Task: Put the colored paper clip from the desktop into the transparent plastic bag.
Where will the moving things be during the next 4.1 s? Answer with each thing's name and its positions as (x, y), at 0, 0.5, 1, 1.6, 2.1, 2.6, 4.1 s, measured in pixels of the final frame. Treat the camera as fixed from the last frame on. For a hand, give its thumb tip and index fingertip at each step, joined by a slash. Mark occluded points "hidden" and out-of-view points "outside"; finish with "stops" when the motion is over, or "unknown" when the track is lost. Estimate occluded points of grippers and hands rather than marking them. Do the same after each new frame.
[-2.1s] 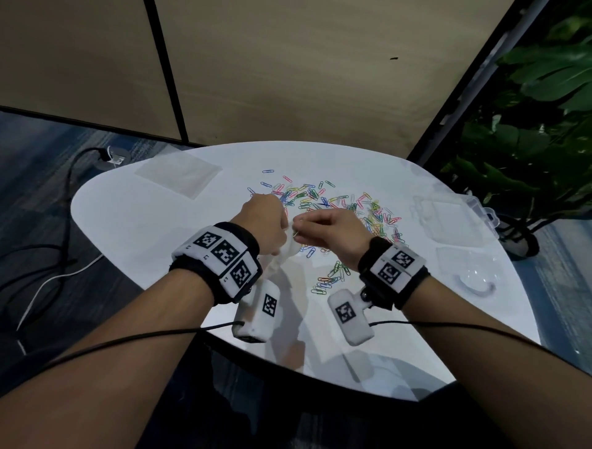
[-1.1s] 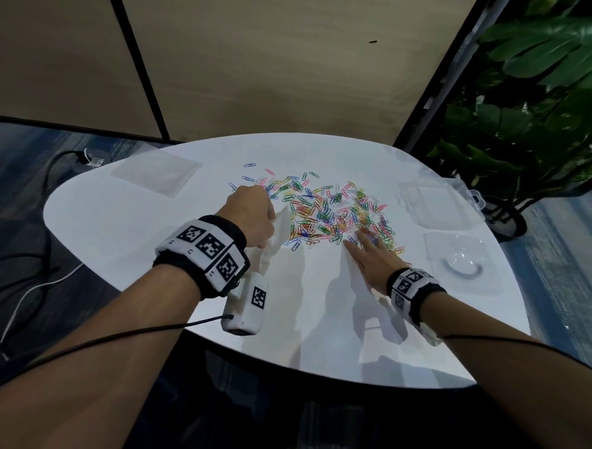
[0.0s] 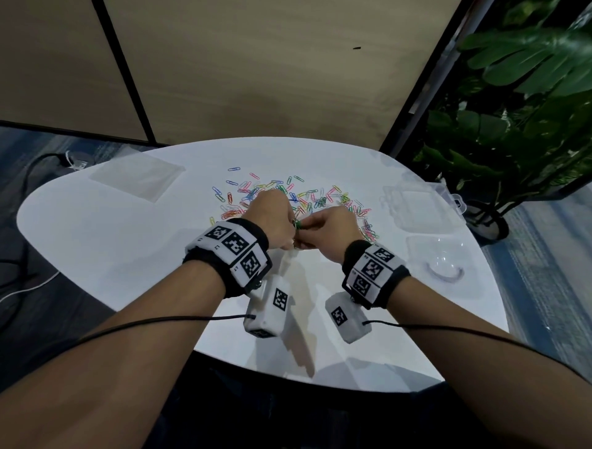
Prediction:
small transparent plastic bag: (282, 258) (293, 237) (285, 237) (290, 236) (287, 238) (283, 234) (278, 252)
colored paper clips: (314, 202) (314, 202) (324, 219) (320, 217) (308, 214) (312, 211) (312, 211)
left hand: (283, 233)/(293, 236) (277, 226)/(290, 223) (270, 231)/(281, 224) (275, 229)/(284, 226) (272, 222)/(284, 223) (269, 228)/(276, 220) (271, 222)/(284, 225)
right hand: (298, 235)/(298, 233) (369, 273)/(376, 242) (342, 260)/(344, 253) (335, 206)/(331, 208) (312, 217)/(299, 211) (355, 277)/(372, 253) (290, 225)/(281, 227)

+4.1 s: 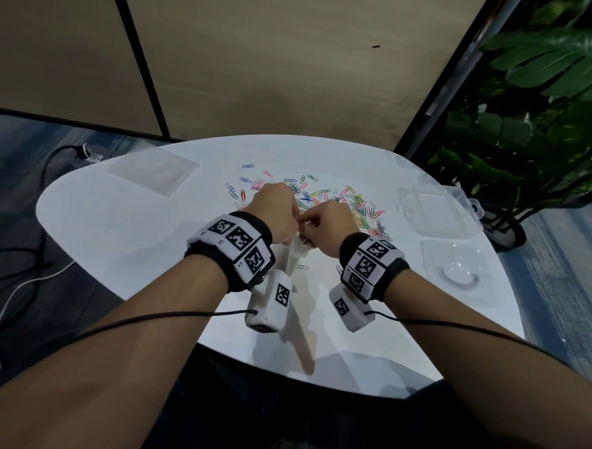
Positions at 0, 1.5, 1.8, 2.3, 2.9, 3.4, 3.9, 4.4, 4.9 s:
small transparent plastic bag: (292, 252) (293, 236) (302, 239) (286, 253) (236, 240) (224, 235) (245, 236) (241, 252) (241, 258)
colored paper clips: (338, 202) (331, 216) (331, 210) (339, 201) (339, 201) (301, 216) (295, 209) (319, 202) (319, 202)
left hand: (287, 220)/(299, 224) (278, 217)/(288, 219) (292, 221)/(302, 224) (285, 216)/(299, 218) (215, 209)/(231, 214) (209, 205)/(224, 210) (234, 211)/(249, 216) (244, 211)/(258, 215) (245, 213)/(257, 218)
right hand: (304, 224)/(295, 226) (343, 229)/(342, 227) (324, 213)/(317, 210) (302, 234)/(295, 228) (320, 271)/(342, 234) (324, 240)/(322, 246) (302, 197)/(297, 201) (259, 235)/(256, 228) (269, 236)/(251, 237)

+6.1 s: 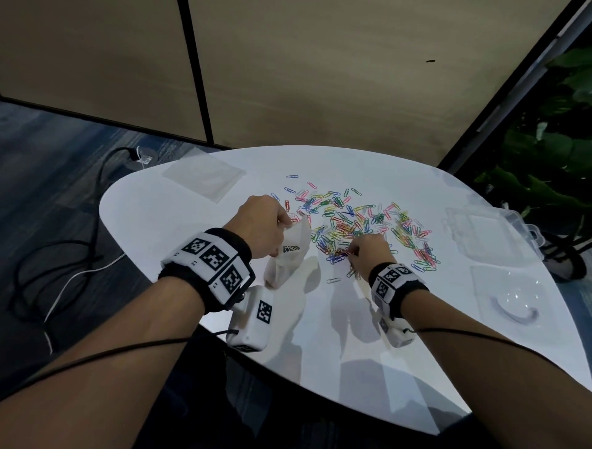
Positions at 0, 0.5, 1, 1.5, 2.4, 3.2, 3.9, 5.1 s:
small transparent plastic bag: (289, 252) (298, 253) (296, 268) (293, 250) (279, 253) (276, 265) (233, 240) (237, 248)
colored paper clips: (353, 229) (348, 224) (369, 225) (369, 225) (343, 227) (350, 222) stops
left hand: (278, 222)/(288, 224) (292, 223)/(302, 227) (299, 226)/(309, 236) (283, 219)/(293, 223) (267, 222)/(276, 223) (277, 222)/(289, 228) (217, 214)/(232, 213) (230, 214)/(241, 216)
right hand: (357, 252)/(351, 255) (336, 225)/(328, 225) (312, 246)/(305, 243) (351, 293)/(377, 242) (353, 243)/(350, 240) (299, 240)/(289, 235) (304, 265)/(320, 237) (250, 236)/(244, 225)

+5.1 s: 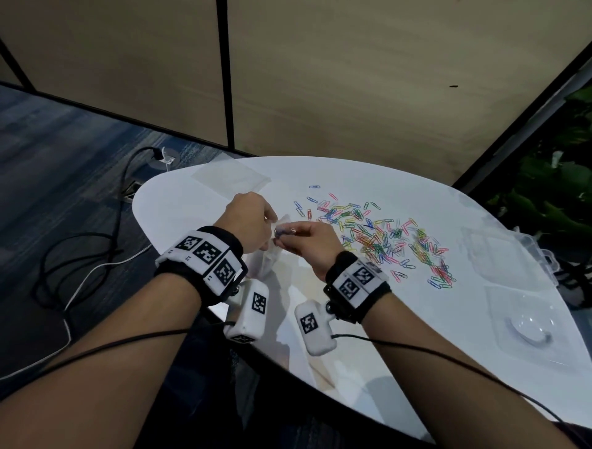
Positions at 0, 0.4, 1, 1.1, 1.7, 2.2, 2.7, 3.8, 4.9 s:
small transparent plastic bag: (268, 252) (258, 259) (262, 243) (263, 244) (274, 242) (276, 258) (281, 245) (301, 247) (314, 251)
colored paper clips: (377, 238) (377, 238) (377, 238) (377, 238) (343, 224) (381, 238) (381, 238) (373, 237) (388, 232)
left hand: (265, 219)/(274, 222) (257, 219)/(269, 222) (247, 223)/(260, 218) (249, 225)/(261, 220) (259, 220)/(273, 220) (272, 221)/(284, 226) (266, 226)/(279, 222) (288, 228)/(299, 227) (300, 228)/(311, 224)
right hand: (281, 241)/(277, 230) (275, 240)/(261, 232) (307, 257)/(298, 239) (319, 255)/(307, 239) (339, 223)/(340, 219) (287, 230)/(280, 228) (330, 227)/(322, 220) (375, 249)/(370, 250) (350, 234)/(337, 227)

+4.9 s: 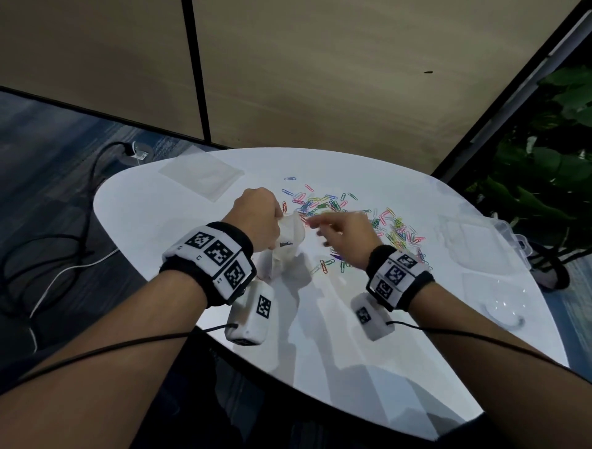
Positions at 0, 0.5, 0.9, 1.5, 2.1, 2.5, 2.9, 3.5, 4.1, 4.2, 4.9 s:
small transparent plastic bag: (283, 245) (283, 246) (291, 248) (320, 266) (338, 255) (330, 252) (334, 251) (337, 250) (325, 248) stops
colored paper clips: (361, 220) (361, 220) (356, 226) (404, 230) (404, 230) (383, 230) (382, 234) (375, 226) (373, 233) (373, 233) (366, 228)
left hand: (267, 222)/(280, 218) (268, 227)/(279, 225) (278, 226)/(291, 224) (322, 231)/(331, 231) (333, 231)/(342, 230) (321, 229)/(331, 225) (327, 231)/(336, 227) (329, 229)/(338, 226) (315, 223)/(323, 221) stops
right hand: (321, 226)/(308, 220) (357, 259)/(353, 238) (377, 252)/(371, 255) (337, 237)/(333, 235) (402, 282)/(435, 257) (387, 247)/(404, 232) (399, 241)/(398, 245) (367, 221)/(357, 220) (397, 269)/(410, 255) (408, 283)/(417, 278) (380, 250)/(374, 252)

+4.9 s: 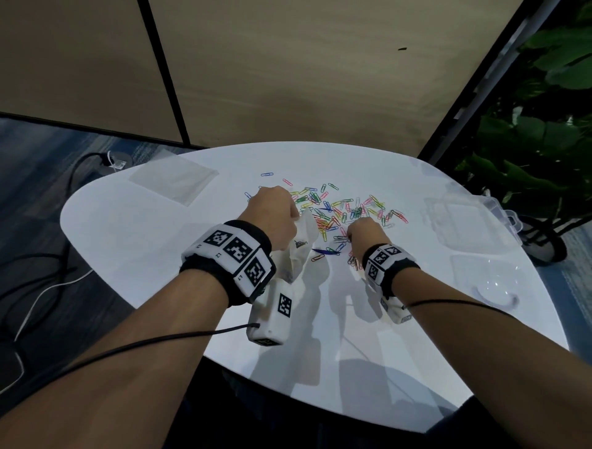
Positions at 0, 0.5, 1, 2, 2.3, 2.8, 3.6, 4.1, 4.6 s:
small transparent plastic bag: (299, 245) (303, 246) (295, 254) (297, 243) (310, 244) (322, 250) (289, 240) (296, 238) (300, 252)
colored paper clips: (342, 219) (336, 218) (331, 199) (333, 213) (339, 215) (350, 205) (323, 216) (331, 216) (320, 197)
left hand: (285, 222)/(296, 218) (291, 221)/(301, 219) (288, 218)/(299, 222) (283, 225)/(293, 218) (303, 226)/(311, 219) (319, 218)/(328, 215) (273, 206)/(284, 209) (285, 209)/(295, 211) (300, 217)/(308, 216)
right hand: (363, 240)/(358, 243) (344, 200)/(339, 199) (306, 223)/(295, 227) (341, 232)/(336, 233) (347, 229)/(349, 229) (334, 230)/(331, 224) (348, 213)/(352, 200) (351, 214)/(352, 212) (307, 233)/(306, 224)

